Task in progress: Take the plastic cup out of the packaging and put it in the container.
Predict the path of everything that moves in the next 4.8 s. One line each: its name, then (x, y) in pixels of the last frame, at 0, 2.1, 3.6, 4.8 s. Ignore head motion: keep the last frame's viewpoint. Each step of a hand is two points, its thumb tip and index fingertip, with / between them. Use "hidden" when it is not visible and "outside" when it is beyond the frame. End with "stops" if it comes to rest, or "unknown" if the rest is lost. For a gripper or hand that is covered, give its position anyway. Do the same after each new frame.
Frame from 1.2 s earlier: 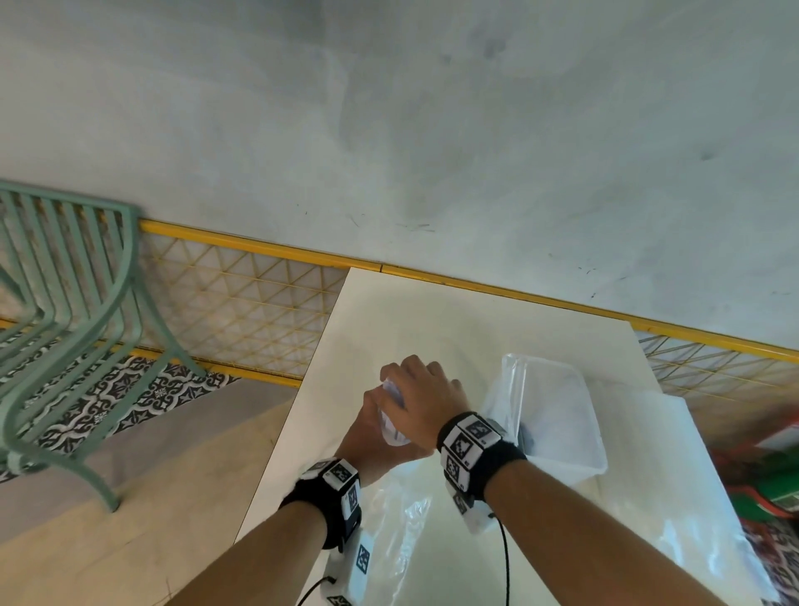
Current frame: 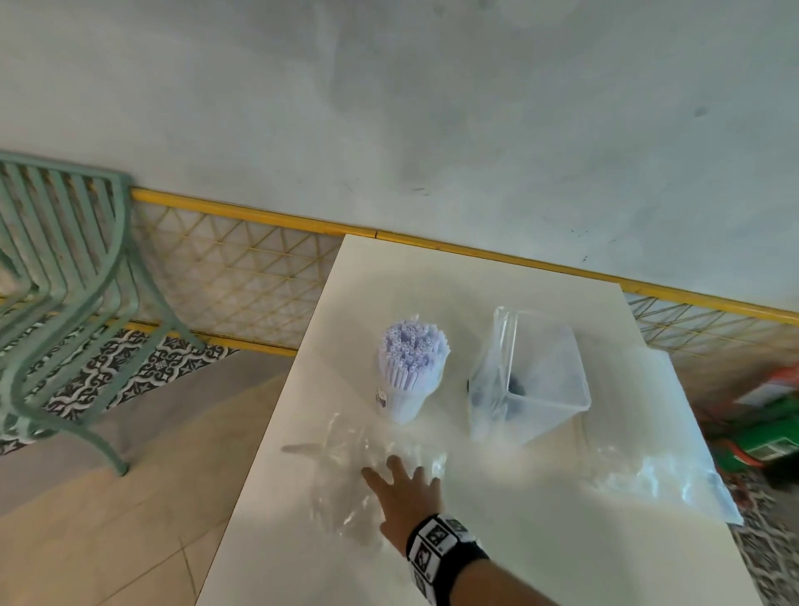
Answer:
plastic bag of clear straws: (643, 425) hidden (696, 519) (684, 521)

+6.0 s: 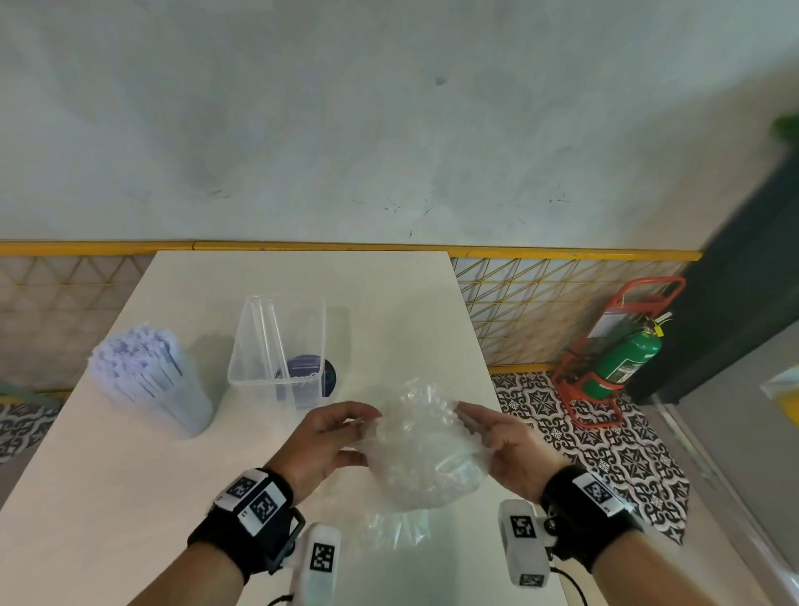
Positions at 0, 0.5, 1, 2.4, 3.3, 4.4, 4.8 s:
plastic bag of clear straws: (422, 450) (419, 436) (415, 430) (425, 433) (431, 396) (171, 475) (152, 464)
left hand: (377, 431)/(381, 422) (385, 462)/(375, 406) (413, 459)/(374, 441) (401, 510)/(367, 480) (416, 469)/(388, 386) (158, 552)/(167, 489) (158, 535)/(151, 470)
right hand: (485, 451)/(447, 408) (466, 457)/(461, 398) (436, 437)/(467, 429) (434, 503)/(435, 496) (441, 470)/(438, 413) (181, 546)/(212, 415) (171, 488)/(195, 434)

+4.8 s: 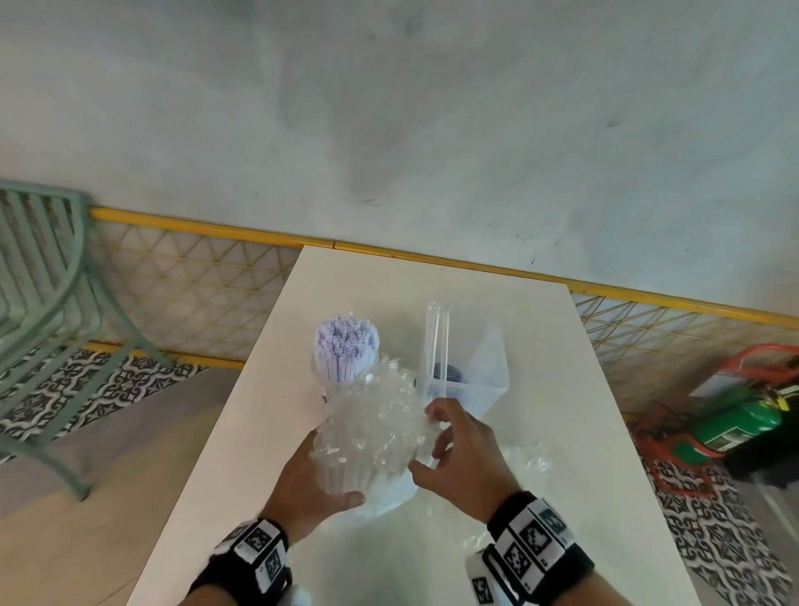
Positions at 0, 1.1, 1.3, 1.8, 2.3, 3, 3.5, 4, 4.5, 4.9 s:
bunch of clear straws: hidden (419, 402) (438, 352) (480, 282) (444, 336) (444, 336) (444, 336) hidden hidden hidden
bunch of clear straws: hidden hidden hidden hidden hidden hidden (423, 389) (447, 331) (490, 291) (459, 346)
left hand: (369, 505)/(352, 444) (362, 496)/(337, 418) (365, 499)/(338, 421) (361, 495)/(336, 433) (361, 496)/(335, 433) (360, 498)/(340, 443) (360, 499)/(338, 442) (361, 501)/(342, 451) (360, 501)/(340, 446) (361, 502)/(340, 444)
right hand: (406, 466)/(423, 422) (397, 413)/(407, 410) (420, 353)/(441, 354) (468, 250)/(484, 266) (453, 312)/(443, 304) (410, 425)/(410, 399) (402, 411)/(408, 382) (446, 306)/(458, 309) (484, 249)/(502, 257) (461, 309)/(465, 291)

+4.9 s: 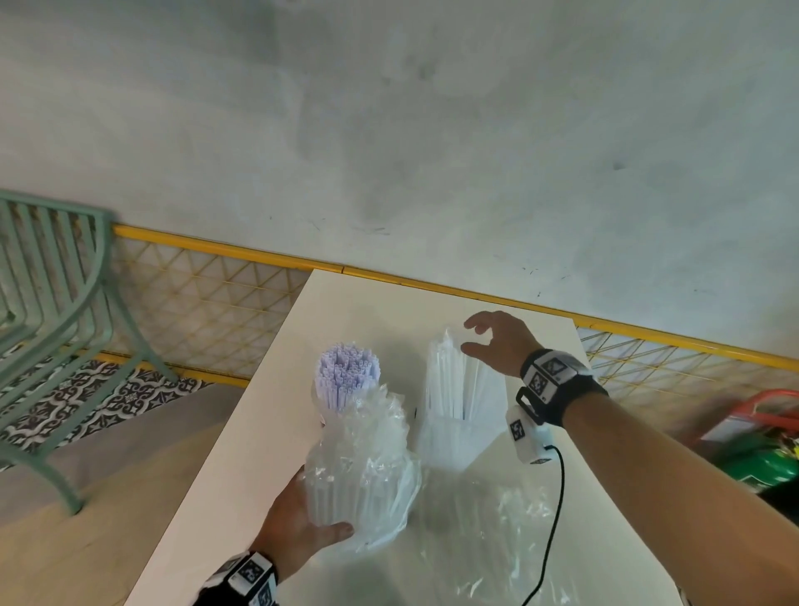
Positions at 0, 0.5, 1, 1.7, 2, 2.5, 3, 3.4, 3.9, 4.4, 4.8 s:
bunch of clear straws: hidden hidden hidden hidden (416, 411) (405, 396) (432, 370) (493, 324) (473, 373) (473, 373) hidden
single clear wrapped straw: hidden hidden hidden hidden hidden hidden hidden hidden (515, 297) (533, 265) hidden
right hand: (463, 344)/(467, 325) (402, 458)/(393, 408) (394, 452)/(393, 399) (392, 449)/(382, 409) (397, 423)/(400, 390) (388, 383)/(396, 379) (437, 297)/(448, 282) (489, 258)/(506, 251) (476, 321)/(479, 319) (510, 274)/(513, 280) (441, 366)/(483, 302)

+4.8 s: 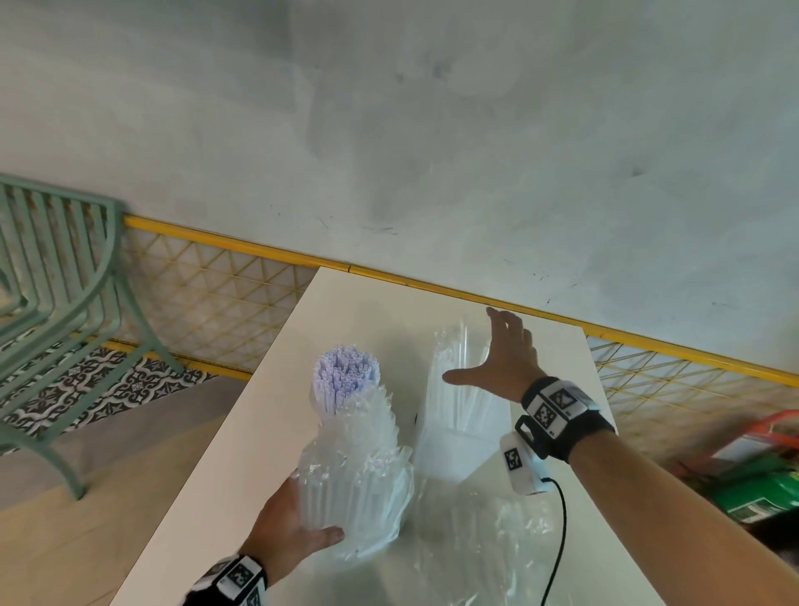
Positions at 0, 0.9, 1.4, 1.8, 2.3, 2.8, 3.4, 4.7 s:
bunch of clear straws: hidden hidden hidden hidden hidden (398, 474) (432, 445) hidden
left hand: (344, 541)/(323, 470) (343, 535)/(323, 469) (344, 533)/(324, 466) (346, 536)/(326, 470) (343, 533)/(329, 481) (340, 531)/(311, 510) (345, 533)/(330, 491) (341, 532)/(322, 494)
right hand: (443, 375)/(490, 309) (437, 354)/(437, 316) (464, 352)/(469, 323) (453, 375)/(463, 337) (396, 505)/(392, 434) (375, 496)/(389, 463) (401, 453)/(417, 458) (445, 394)/(448, 343)

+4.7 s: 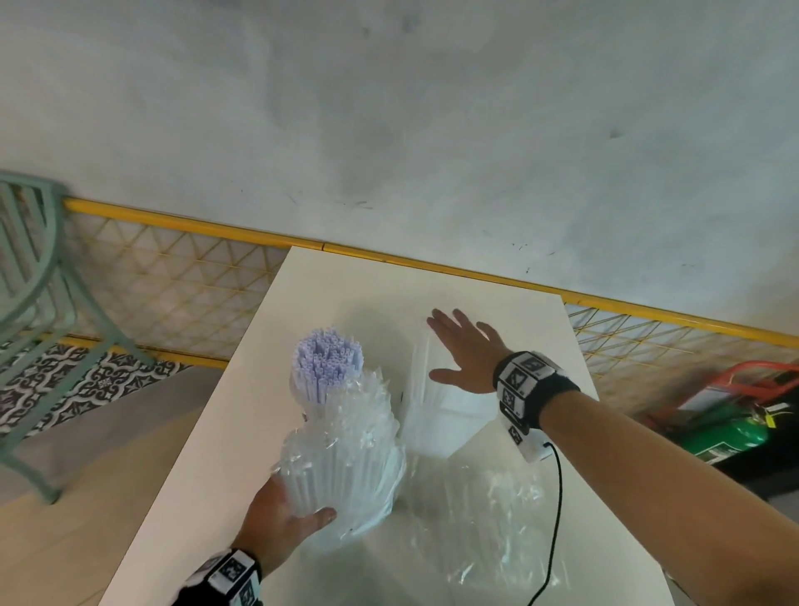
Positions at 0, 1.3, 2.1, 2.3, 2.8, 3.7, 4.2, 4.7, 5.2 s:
bunch of clear straws: hidden (393, 456) (427, 418) (480, 357) (473, 363) hidden hidden hidden hidden
left hand: (333, 520)/(311, 482) (334, 518)/(313, 472) (334, 517)/(312, 462) (332, 516)/(311, 463) (333, 520)/(312, 469) stops
right hand: (431, 373)/(432, 320) (363, 475)/(378, 450) (402, 407)/(416, 403) (459, 334)/(465, 339) (452, 341)/(492, 301) (440, 361)/(426, 306) (420, 358)/(402, 325) (369, 443)/(376, 415) (362, 452)/(367, 434)

